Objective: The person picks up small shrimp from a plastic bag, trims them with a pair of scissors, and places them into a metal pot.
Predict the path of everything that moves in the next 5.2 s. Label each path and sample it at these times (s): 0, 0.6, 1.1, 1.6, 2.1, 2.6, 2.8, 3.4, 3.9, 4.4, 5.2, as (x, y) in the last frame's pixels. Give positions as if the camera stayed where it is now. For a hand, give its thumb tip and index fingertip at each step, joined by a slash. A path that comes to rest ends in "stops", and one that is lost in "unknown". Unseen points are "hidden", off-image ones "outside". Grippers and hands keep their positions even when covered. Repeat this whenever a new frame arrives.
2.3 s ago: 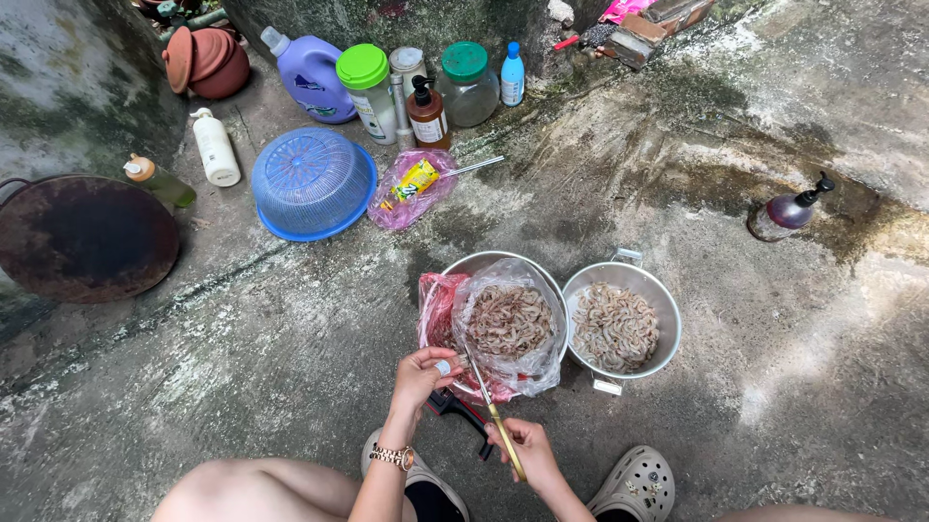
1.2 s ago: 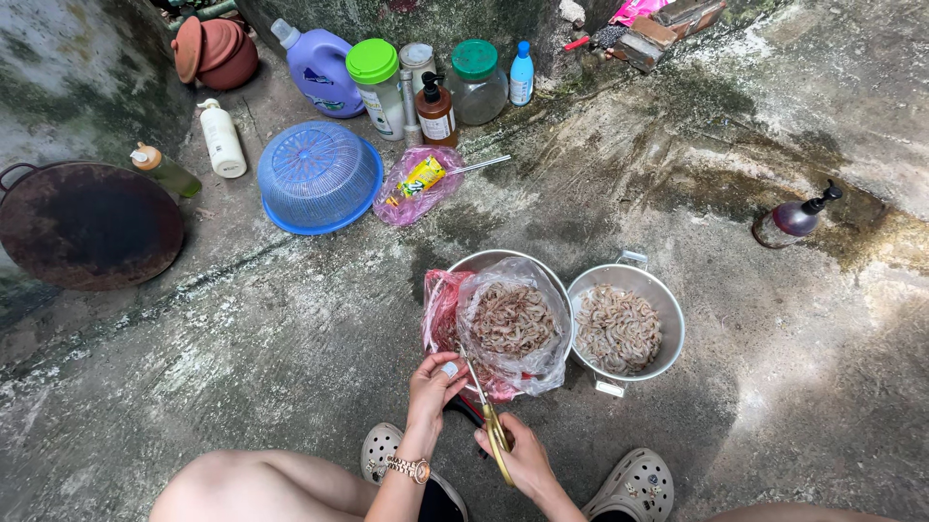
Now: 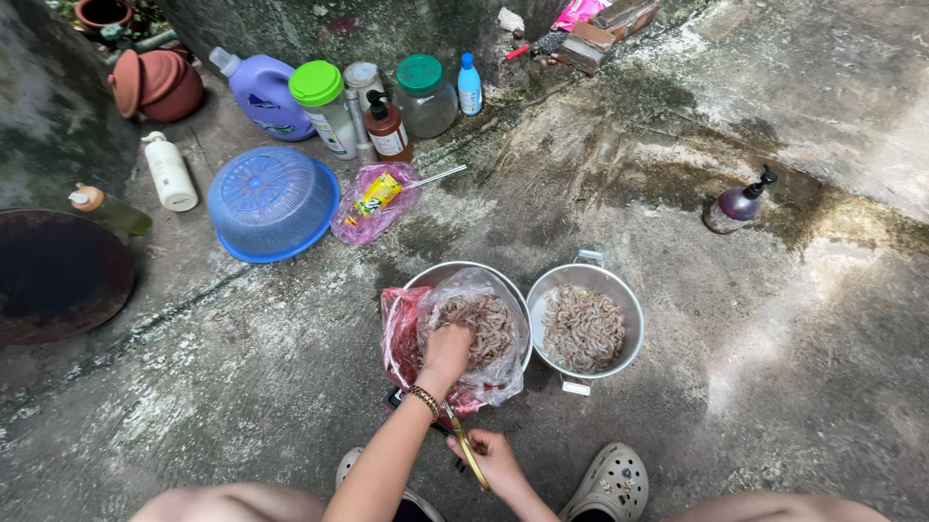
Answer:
small raw shrimp: hidden (429, 341) (424, 369) (423, 374) (421, 376) hidden hidden hidden hidden hidden hidden
left hand: (453, 345)/(459, 343) (420, 341)/(424, 326) (413, 372)/(416, 365) (413, 378)/(415, 373) (408, 381)/(410, 377) (489, 337)/(498, 318) (487, 331)/(497, 316) (491, 322)/(493, 322) (451, 343)/(464, 326) (478, 333)/(477, 328) (450, 330)/(452, 321)
right hand: (450, 441)/(462, 457) (470, 439)/(459, 447) (458, 439)/(446, 442) (455, 442)/(449, 456) (452, 432)/(448, 459) (453, 434)/(446, 458) (456, 434)/(450, 457) stops

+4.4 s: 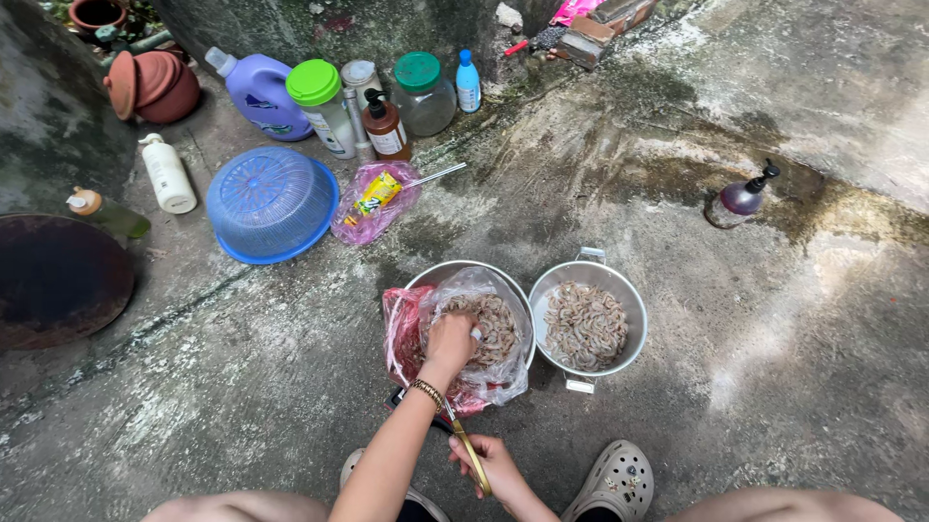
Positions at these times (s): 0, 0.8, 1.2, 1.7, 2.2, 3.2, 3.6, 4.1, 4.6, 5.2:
gold-handled scissors: (463, 438) (456, 428) (458, 431) (459, 430) (470, 440) (466, 426) stops
small raw shrimp: hidden (453, 326) (410, 366) (420, 383) hidden hidden hidden hidden hidden hidden
small raw shrimp: hidden hidden hidden hidden hidden (435, 335) (418, 353) (422, 359) stops
left hand: (478, 334)/(476, 330) (449, 332)/(451, 323) (394, 371)/(398, 364) (406, 391)/(413, 380) (489, 338)/(497, 323) (430, 340)/(435, 327) (404, 359)/(409, 357) (414, 370)/(418, 353) stops
right hand: (455, 439)/(454, 462) (453, 440)/(453, 465) (461, 441)/(446, 458) (456, 441)/(458, 465) (462, 434)/(455, 457) (464, 438)/(459, 459) (470, 435)/(459, 449) (464, 438)/(458, 446) (470, 436)/(464, 445) (465, 443)/(465, 452)

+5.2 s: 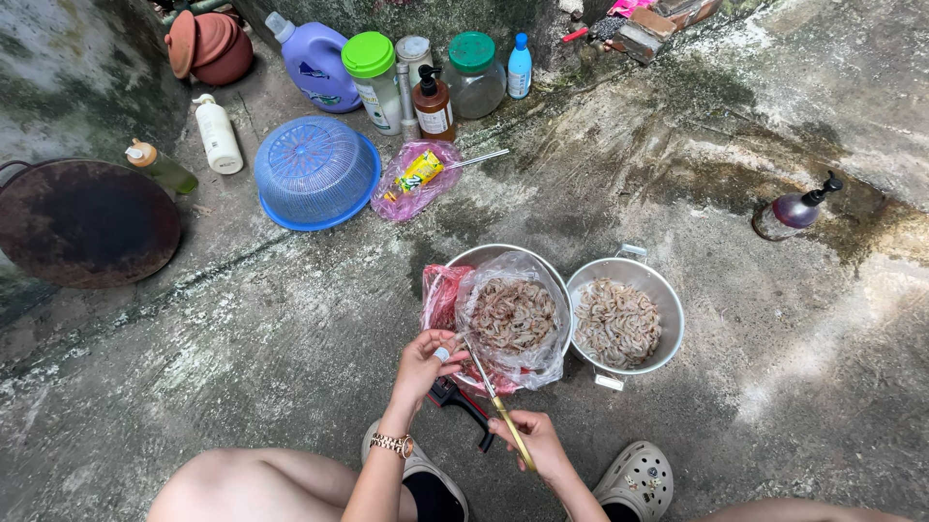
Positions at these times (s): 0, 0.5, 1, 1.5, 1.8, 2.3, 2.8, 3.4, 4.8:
left hand: (450, 343)/(454, 337) (455, 345)/(455, 341) (451, 345)/(453, 339) (455, 346)/(459, 338) (458, 344)/(466, 340) (466, 354)/(465, 341) (457, 353)/(458, 346) (453, 359)/(456, 352) (509, 314)/(515, 314)

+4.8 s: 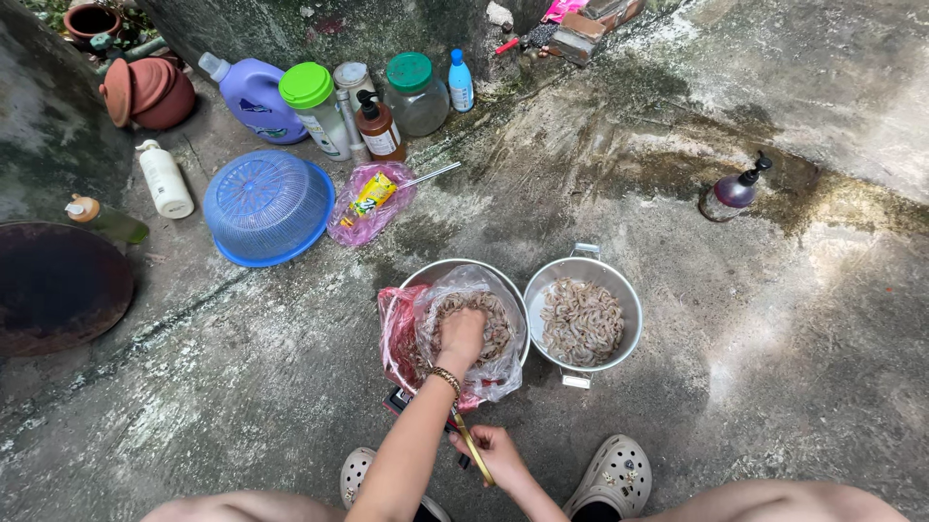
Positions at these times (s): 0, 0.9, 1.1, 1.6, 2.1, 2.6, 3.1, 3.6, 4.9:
gold-handled scissors: (464, 432) (466, 418) (466, 419) (488, 407) (475, 422) (474, 423) (478, 422) (469, 422) (473, 431)
small raw shrimp: hidden (449, 330) (452, 334) (431, 345) (436, 357) (440, 370) (432, 361) (427, 372) hidden
left hand: (468, 330)/(474, 329) (433, 340)/(449, 325) (432, 329)/(446, 320) (417, 351)/(427, 333) (430, 363)/(431, 346) (429, 369)/(440, 355) (423, 363)/(427, 356) (429, 375)/(424, 371) (506, 324)/(514, 316)
right hand: (454, 437)/(465, 455) (464, 430)/(465, 454) (466, 433)/(467, 457) (484, 420)/(478, 441) (473, 437)/(476, 461) (472, 447)/(490, 462) (472, 446)/(493, 457) (461, 447)/(484, 457) (464, 435)/(484, 454)

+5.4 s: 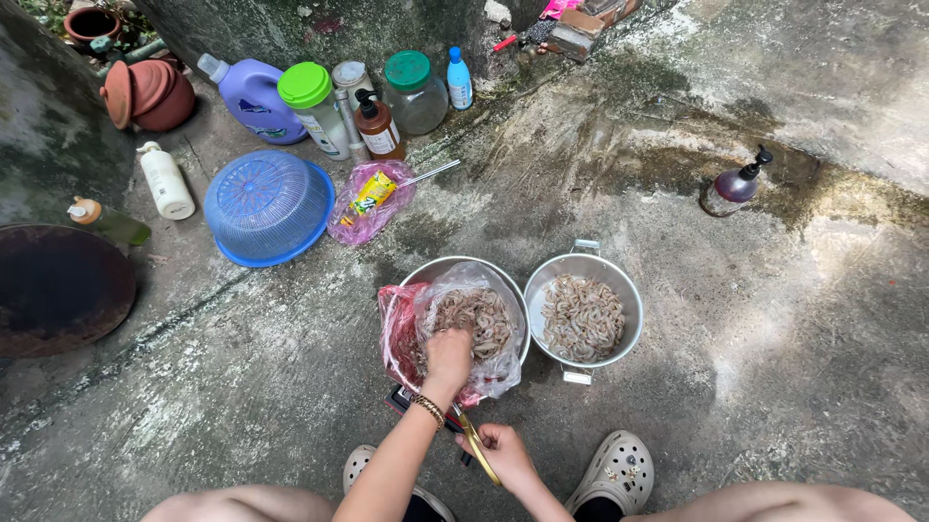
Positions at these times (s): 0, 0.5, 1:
small raw shrimp: hidden (413, 354) (429, 379)
left hand: (459, 345)/(465, 338) (396, 354)/(400, 342) (417, 380)/(423, 373)
right hand: (460, 441)/(478, 455) (467, 433)/(466, 453) (464, 441)/(461, 447)

